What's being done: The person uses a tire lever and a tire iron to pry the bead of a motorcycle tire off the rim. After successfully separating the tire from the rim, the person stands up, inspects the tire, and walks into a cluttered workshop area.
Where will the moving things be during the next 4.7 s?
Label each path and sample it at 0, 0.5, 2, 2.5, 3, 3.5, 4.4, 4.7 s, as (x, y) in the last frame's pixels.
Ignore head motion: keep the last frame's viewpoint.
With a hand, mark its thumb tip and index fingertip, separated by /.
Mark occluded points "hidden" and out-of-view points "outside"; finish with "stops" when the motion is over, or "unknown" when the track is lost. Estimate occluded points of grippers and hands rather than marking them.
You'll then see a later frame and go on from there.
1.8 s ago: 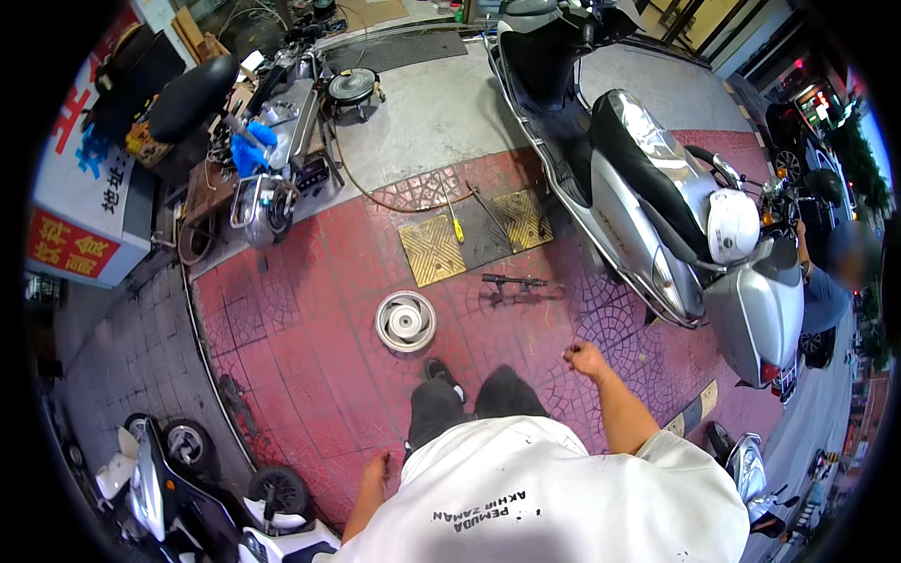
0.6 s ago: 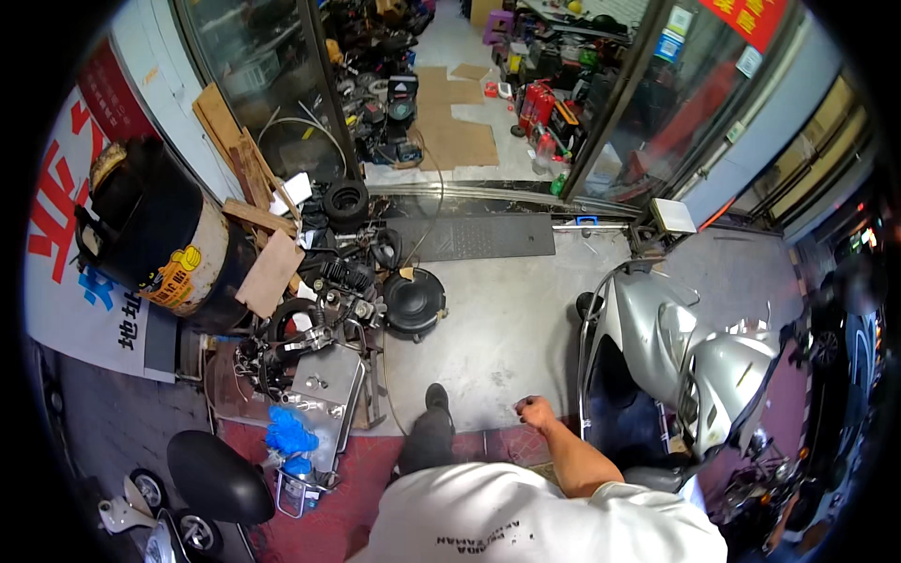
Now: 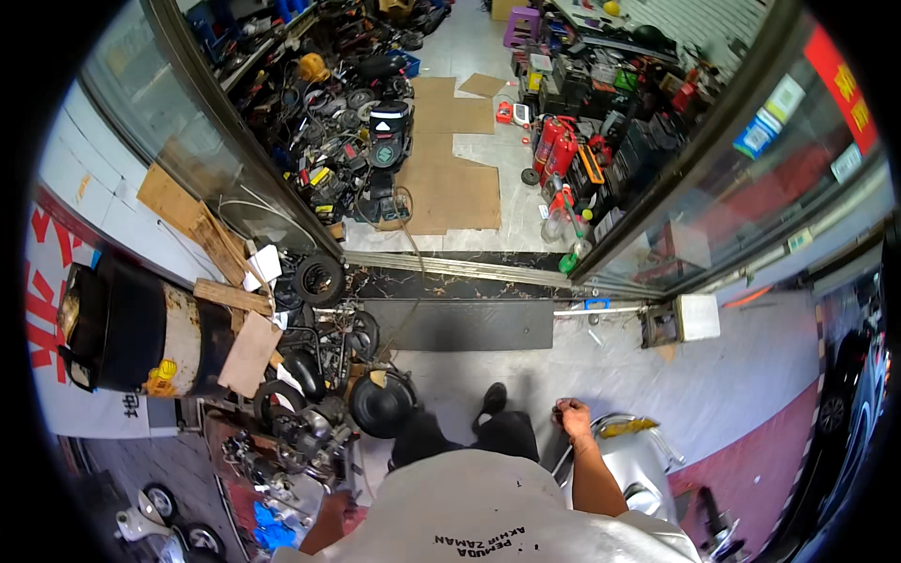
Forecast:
metal scissors: hidden hidden hidden hidden hidden hidden (387, 7) outside
left hand: (349, 489)/(350, 496) (399, 413)/(397, 417) (252, 100)/(238, 98) (227, 98)/(218, 89) (217, 113)/(212, 97) (225, 108)/(215, 94) (226, 117)/(219, 123) (326, 101)/(323, 106)
right hand: (559, 399)/(556, 402) (587, 266)/(586, 272) (414, 69)/(418, 72) (313, 122)/(313, 124) (279, 149)/(276, 149) (284, 141)/(283, 140) (393, 6)/(394, 4) outside

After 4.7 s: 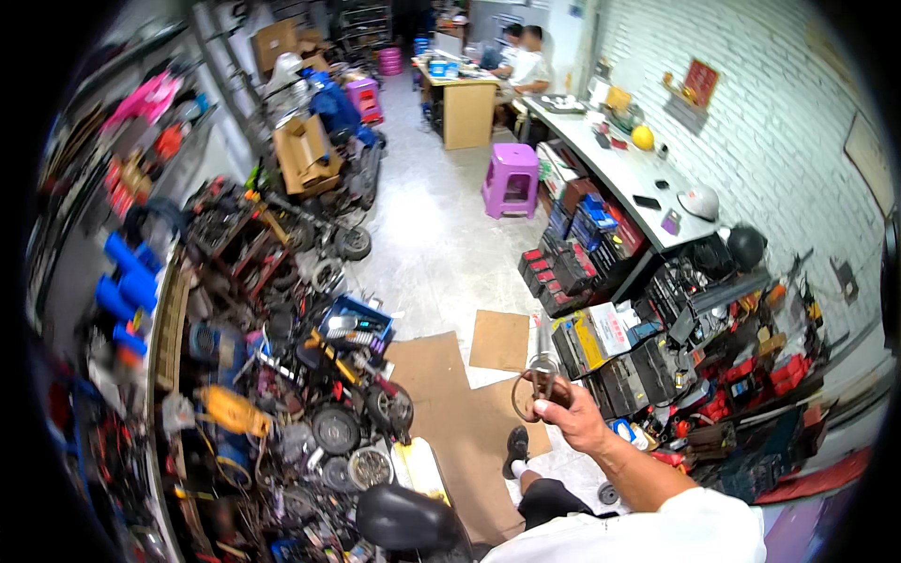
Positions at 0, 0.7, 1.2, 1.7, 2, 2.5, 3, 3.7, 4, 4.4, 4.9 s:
metal scissors: (538, 383) (535, 313) (509, 213) (488, 143) (466, 129) (453, 122) (411, 76) (402, 58) (398, 52) (403, 44) (408, 40)
left hand: outside (376, 386)/(383, 393) (314, 216)/(319, 221) (360, 254)/(360, 254) (350, 193)/(352, 200) (341, 169)/(342, 171) (355, 131)/(357, 133) (351, 95)/(352, 96) (356, 90)/(357, 92) (350, 80)/(350, 82) (355, 79)/(354, 81)
right hand: (537, 404)/(527, 378) (531, 309)/(539, 316) (547, 283)/(549, 286) (479, 138)/(482, 141) (459, 125)/(463, 131) (447, 121)/(451, 125) (406, 76)/(412, 78) (399, 58)/(402, 59) (396, 52)/(399, 54) (400, 44)/(403, 45) (405, 40)/(408, 41)

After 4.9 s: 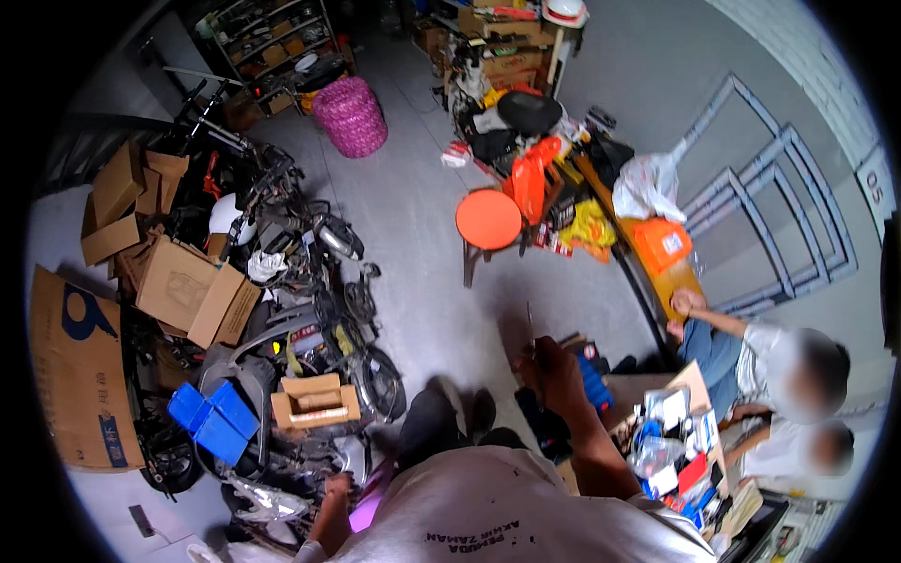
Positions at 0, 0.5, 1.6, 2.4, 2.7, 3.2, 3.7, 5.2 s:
metal scissors: (532, 345) (538, 301) (403, 84) (378, 101) (380, 100) (390, 99) (389, 97) (331, 103)
left hand: (350, 473)/(355, 481) (322, 347)/(326, 356) (313, 126)/(310, 129) (321, 128)/(319, 141) (332, 129)/(328, 142) (333, 115)/(328, 128) stops
right hand: (521, 363)/(530, 353) (525, 308)/(538, 312) (398, 84)/(408, 84) (377, 100)/(382, 100) (376, 99)/(381, 98) (384, 99)/(388, 95) (383, 98)/(388, 95) (332, 103)/(324, 103)

